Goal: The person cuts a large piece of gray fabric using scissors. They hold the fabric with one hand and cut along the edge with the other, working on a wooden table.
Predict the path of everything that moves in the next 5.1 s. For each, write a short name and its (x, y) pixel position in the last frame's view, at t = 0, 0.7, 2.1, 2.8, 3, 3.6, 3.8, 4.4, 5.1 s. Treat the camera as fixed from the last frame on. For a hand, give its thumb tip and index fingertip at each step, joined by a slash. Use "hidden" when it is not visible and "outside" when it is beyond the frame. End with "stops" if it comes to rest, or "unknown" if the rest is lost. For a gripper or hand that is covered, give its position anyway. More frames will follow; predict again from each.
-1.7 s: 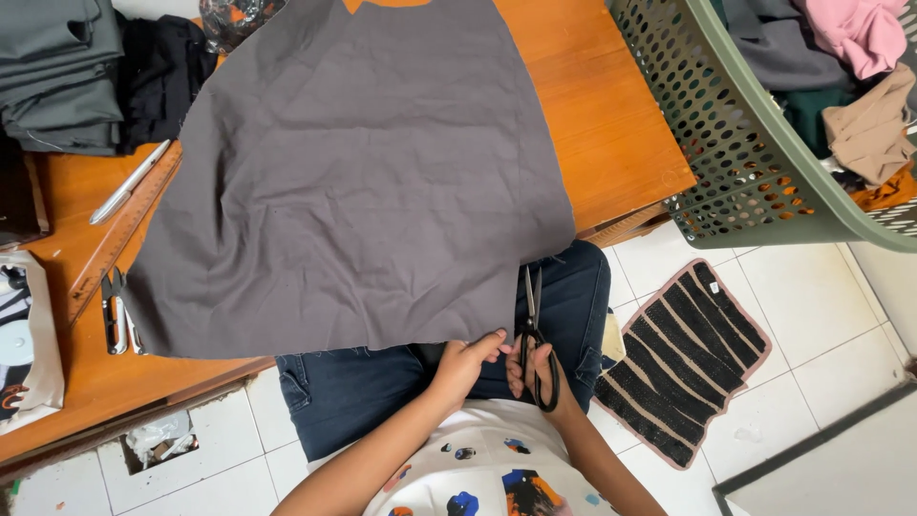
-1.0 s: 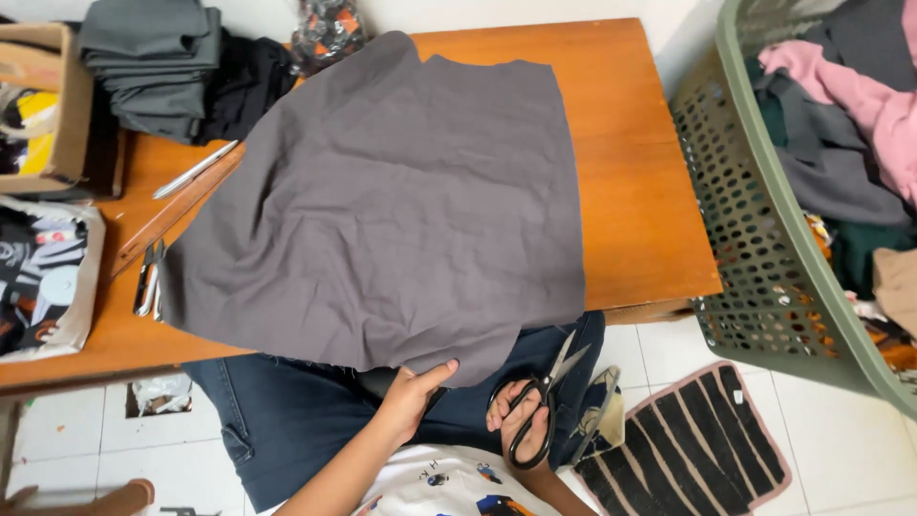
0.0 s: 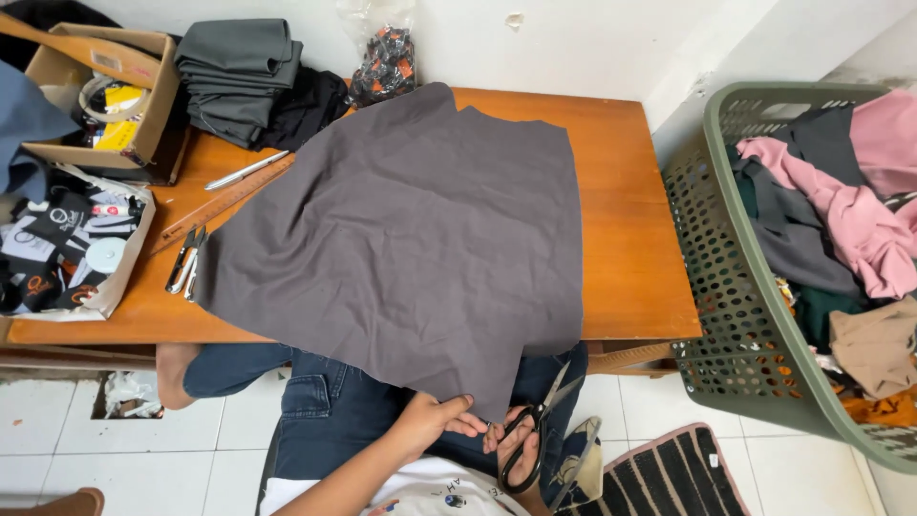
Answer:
large gray fabric piece: (415, 244) (405, 237) (397, 231) (406, 232) (407, 234) (418, 226) (433, 210) stops
black-handled scissors: (539, 414) (537, 423) (518, 427) (521, 414) (520, 409) (529, 382) (535, 377) (531, 369) (525, 380)
left hand: (472, 397)/(475, 412) (458, 361)/(461, 363) (477, 389)/(474, 395) (477, 400)/(472, 380) (480, 395)/(476, 379) (481, 437)/(488, 426) (521, 353)/(529, 338) (525, 313)/(536, 276) (529, 323)/(544, 289)
right hand: (535, 429)/(508, 421) (530, 439)/(509, 431) (531, 440)/(484, 440) (536, 420)/(481, 417) (532, 419)/(498, 447) (536, 389)/(504, 399) (540, 385)/(509, 394) (531, 372)/(508, 386) (522, 384)/(504, 398)

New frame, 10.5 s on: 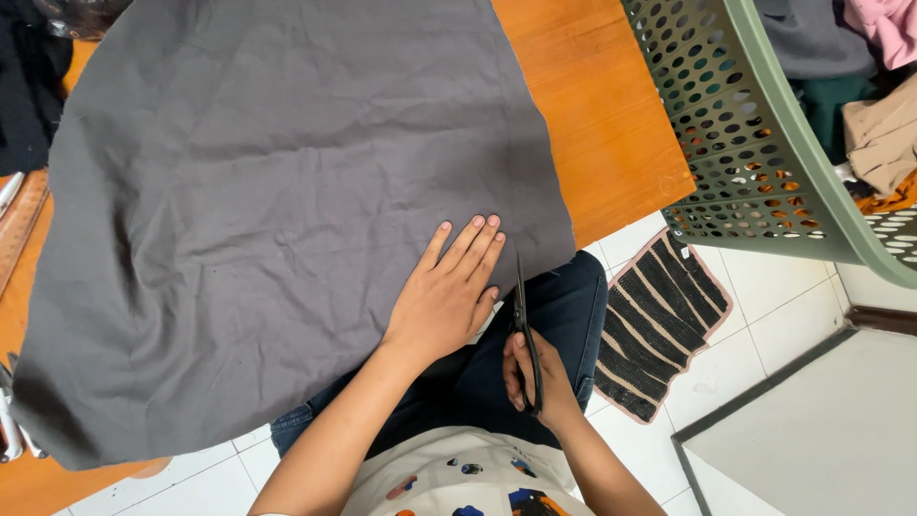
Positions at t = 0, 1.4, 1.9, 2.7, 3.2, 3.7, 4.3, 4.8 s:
black-handled scissors: (523, 325) (522, 325) (522, 326) (524, 323) (521, 298) stops
right hand: (513, 333)/(504, 358) (511, 332)/(502, 360) (509, 333)/(506, 361) (520, 328)/(505, 353) (517, 302)/(497, 331) stops

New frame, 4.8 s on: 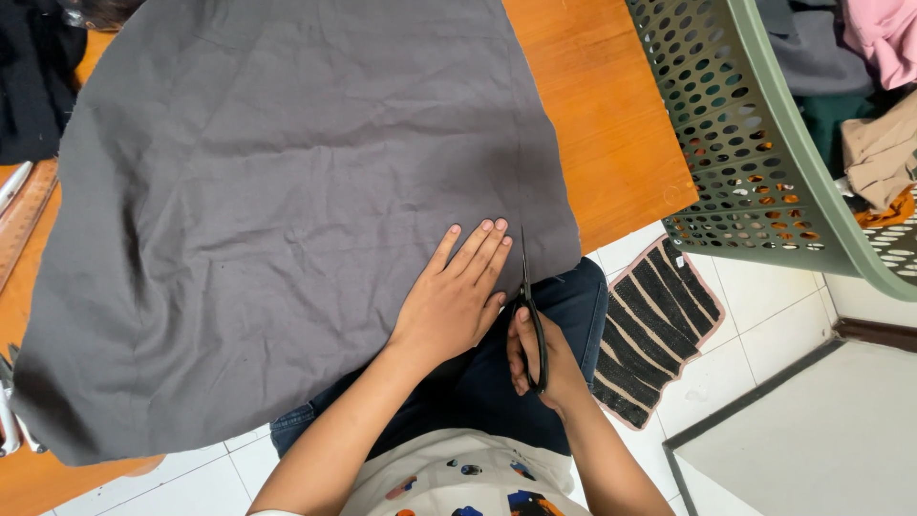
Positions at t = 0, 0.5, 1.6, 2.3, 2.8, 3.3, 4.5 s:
black-handled scissors: (527, 300) (526, 301) (526, 329) (527, 309) stops
right hand: (521, 304)/(503, 336) (524, 305)/(503, 337) (525, 331)/(507, 360) (521, 313)/(504, 342) (523, 309)/(500, 339) (523, 311)/(500, 342) (517, 321)/(509, 351)

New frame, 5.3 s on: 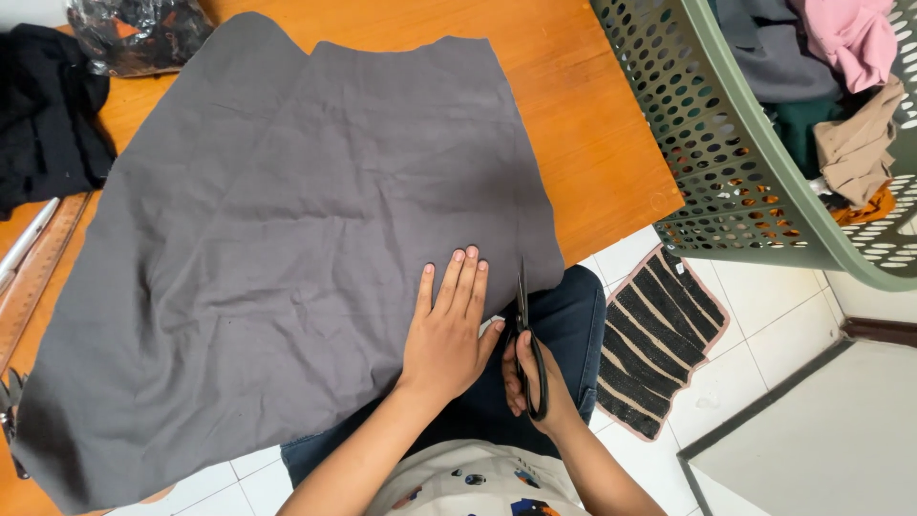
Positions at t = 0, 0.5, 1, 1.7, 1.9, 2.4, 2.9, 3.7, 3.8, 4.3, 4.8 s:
black-handled scissors: (523, 330) (523, 314) (523, 315) (522, 315) (522, 314) (522, 316) (521, 315) (522, 296) stops
right hand: (524, 332)/(504, 362) (520, 319)/(503, 347) (520, 314)/(499, 345) (518, 315)/(498, 347) (519, 314)/(498, 347) (516, 314)/(498, 349) (513, 315)/(498, 351) (523, 294)/(498, 330) stops

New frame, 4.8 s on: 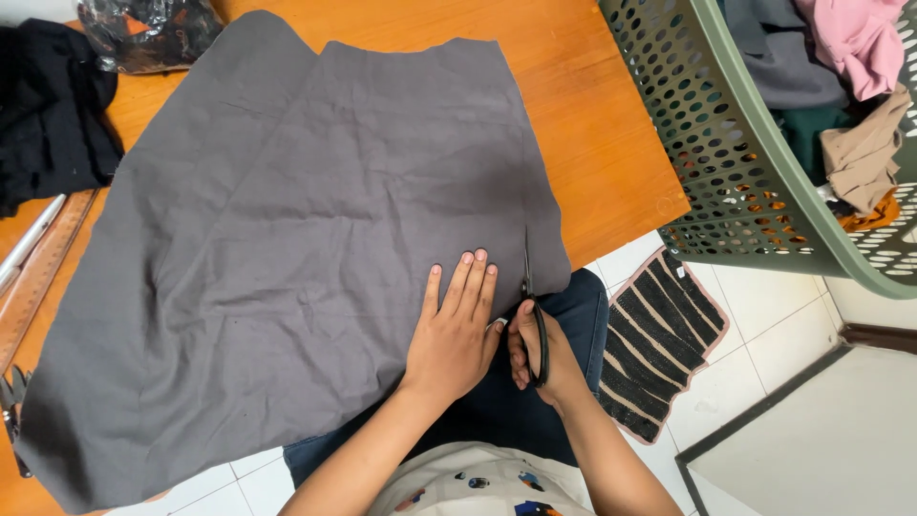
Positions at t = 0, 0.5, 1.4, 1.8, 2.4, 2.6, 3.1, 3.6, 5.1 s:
black-handled scissors: (529, 297) (529, 296) (528, 297) (528, 297) (527, 299) (527, 298) (530, 296) (532, 341) (534, 311)
right hand: (526, 294)/(503, 331) (525, 295)/(502, 330) (523, 295)/(504, 329) (522, 296)/(504, 328) (516, 297)/(505, 339) (514, 298)/(503, 336) (527, 297)/(507, 329) (516, 349)/(512, 375) (518, 315)/(511, 339)

